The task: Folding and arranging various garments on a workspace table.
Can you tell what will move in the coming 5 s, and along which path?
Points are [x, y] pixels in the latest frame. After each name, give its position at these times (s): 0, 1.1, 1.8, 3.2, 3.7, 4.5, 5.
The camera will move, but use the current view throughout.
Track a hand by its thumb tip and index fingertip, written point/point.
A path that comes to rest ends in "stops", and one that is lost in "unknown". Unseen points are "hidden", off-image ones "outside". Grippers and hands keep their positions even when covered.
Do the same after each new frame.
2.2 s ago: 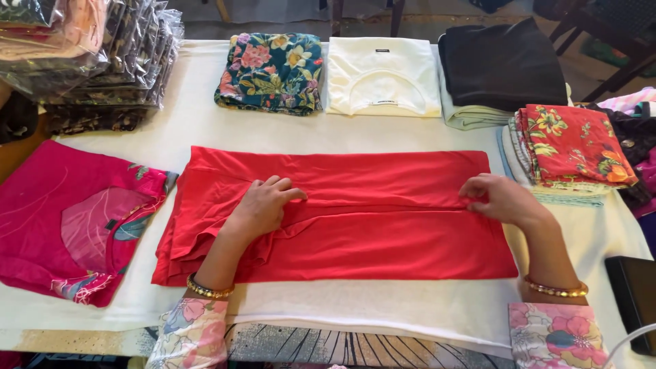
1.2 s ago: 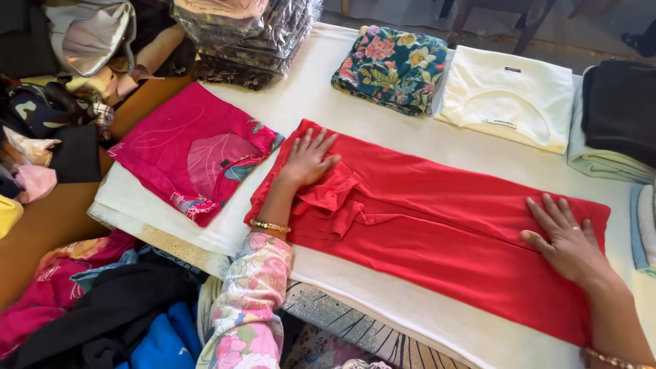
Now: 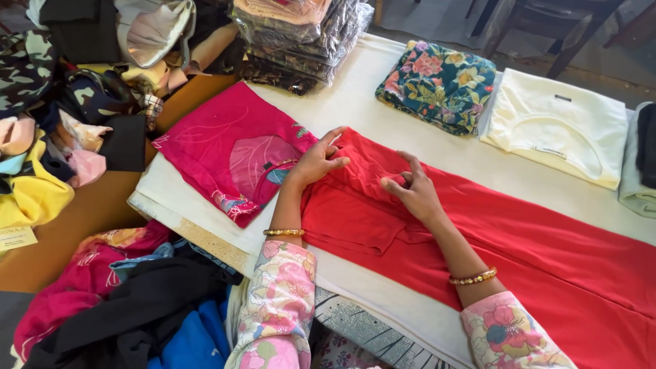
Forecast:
left hand: [346, 157]/[347, 131] [368, 167]/[379, 147] [344, 163]/[350, 156] [353, 150]/[349, 123] [338, 172]/[345, 137] [342, 156]/[341, 134] [370, 159]/[373, 139]
right hand: [385, 180]/[399, 154] [409, 187]/[402, 167] [413, 174]/[414, 159] [413, 194]/[423, 167] [420, 196]/[415, 194] [395, 202]/[409, 176] [402, 199]/[412, 180]

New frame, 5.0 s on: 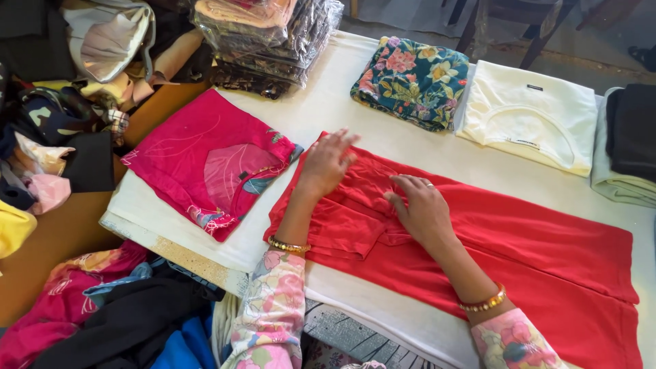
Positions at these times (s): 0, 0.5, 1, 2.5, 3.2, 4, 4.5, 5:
red T-shirt with white lettering: [454, 236] [457, 237] [453, 239] [453, 236] [455, 235] [449, 239] [437, 241] [432, 237]
left hand: [351, 156]/[353, 135] [327, 158]/[315, 154] [357, 170]/[361, 147] [303, 182]/[317, 173] [308, 169]/[300, 170] [362, 171]/[364, 152] [368, 191]/[367, 161] [410, 229]/[424, 205]
right hand: [385, 196]/[394, 176] [384, 184]/[393, 160] [361, 204]/[364, 167] [381, 210]/[379, 195] [385, 205]/[382, 196] [376, 194]/[376, 167] [528, 241]/[545, 212] [582, 269]/[602, 244]

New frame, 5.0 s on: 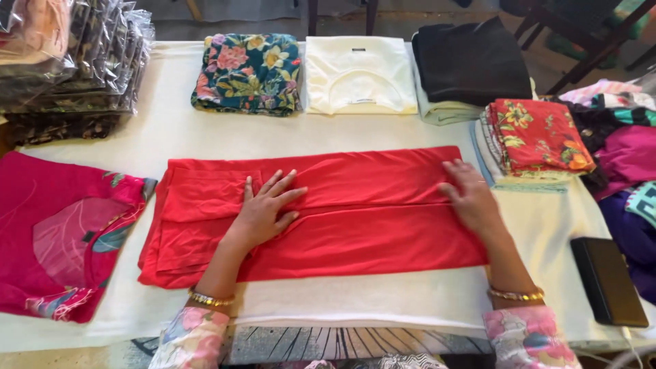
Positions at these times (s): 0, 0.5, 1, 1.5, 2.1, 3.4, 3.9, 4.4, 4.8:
left hand: [297, 213]/[302, 186] [279, 214]/[279, 207] [282, 208]/[281, 200] [263, 183]/[255, 157] [165, 172]/[162, 175] [187, 180]/[164, 181] [183, 179]/[161, 181] [201, 164]/[186, 162] [227, 158]/[210, 140]
right hand: [437, 189]/[444, 164] [470, 203]/[457, 192] [464, 183]/[463, 168] [422, 204]/[430, 174] [425, 199]/[438, 171] [456, 206]/[453, 198] [467, 201]/[468, 196] [429, 161]/[437, 150] [410, 168]/[419, 141]

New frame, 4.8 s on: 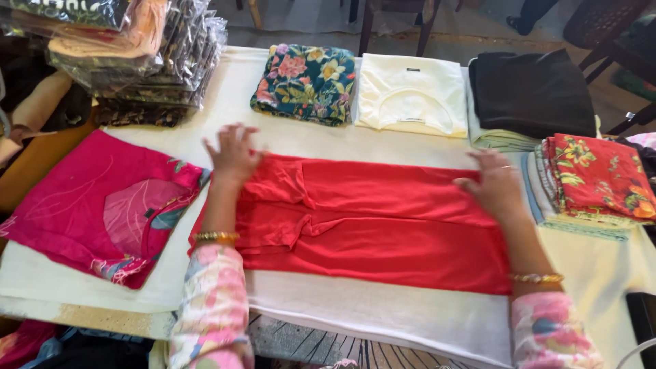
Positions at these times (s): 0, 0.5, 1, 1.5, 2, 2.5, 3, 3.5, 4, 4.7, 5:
red T-shirt with white lettering: [359, 219] [354, 216] [346, 212] [327, 208] [323, 216] [319, 207] [278, 203] [269, 207] [348, 160] [406, 185] [402, 190]
left hand: [272, 153]/[259, 134] [353, 182]/[351, 156] [440, 191]/[445, 178] [411, 182]/[420, 171] [485, 296]/[482, 275] [412, 246]/[426, 239] [211, 227]/[207, 220] [211, 233]/[183, 225] [279, 128]/[277, 97] [339, 225]/[365, 211] [351, 142]/[354, 137]
right hand: [451, 185]/[465, 159] [494, 216]/[520, 194] [474, 210]/[499, 201] [425, 209]/[429, 179] [459, 192]/[437, 183] [418, 149]/[413, 144] [238, 139]/[239, 131] [229, 150]/[226, 140] [418, 123]/[400, 87] [474, 232]/[465, 212] [451, 152]/[458, 142]

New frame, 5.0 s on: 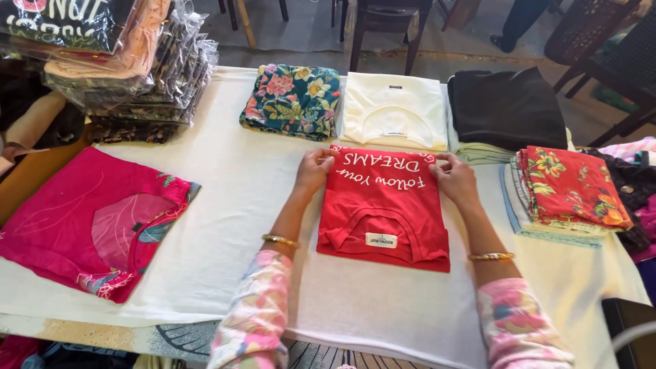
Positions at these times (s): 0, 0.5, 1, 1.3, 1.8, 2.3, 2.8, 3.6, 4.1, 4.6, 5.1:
left hand: [333, 160]/[337, 155] [339, 171]/[335, 155] [332, 217]/[331, 191] [330, 220]/[331, 191] [329, 222]/[330, 204] [384, 183]/[380, 155] [381, 200]/[382, 169] [363, 213]/[367, 194] [392, 181]/[385, 155] [385, 209]/[381, 173] [362, 236]/[362, 203]
right hand: [430, 167]/[437, 158] [432, 177]/[442, 161] [428, 222]/[437, 191] [437, 229]/[441, 200] [438, 239]/[442, 222] [390, 183]/[400, 157] [401, 194]/[412, 167] [413, 213]/[423, 185] [389, 184]/[394, 161] [403, 196]/[408, 171] [426, 231]/[428, 206]

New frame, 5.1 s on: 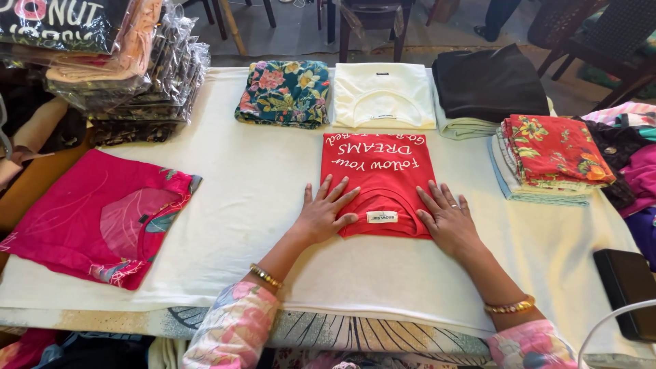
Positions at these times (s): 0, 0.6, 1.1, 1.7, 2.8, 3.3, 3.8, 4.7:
left hand: [358, 220]/[356, 189] [331, 312]/[326, 268] [376, 187]/[373, 161] [371, 158]/[369, 137] [332, 247]/[346, 208] [377, 245]/[390, 242] [399, 231]/[391, 227] [413, 264]/[425, 238]
right hand: [420, 212]/[420, 188] [434, 311]/[431, 276] [375, 192]/[376, 163] [372, 165]/[378, 141] [429, 244]/[419, 208] [439, 219]/[434, 208] [441, 225]/[436, 222] [430, 185]/[428, 179]

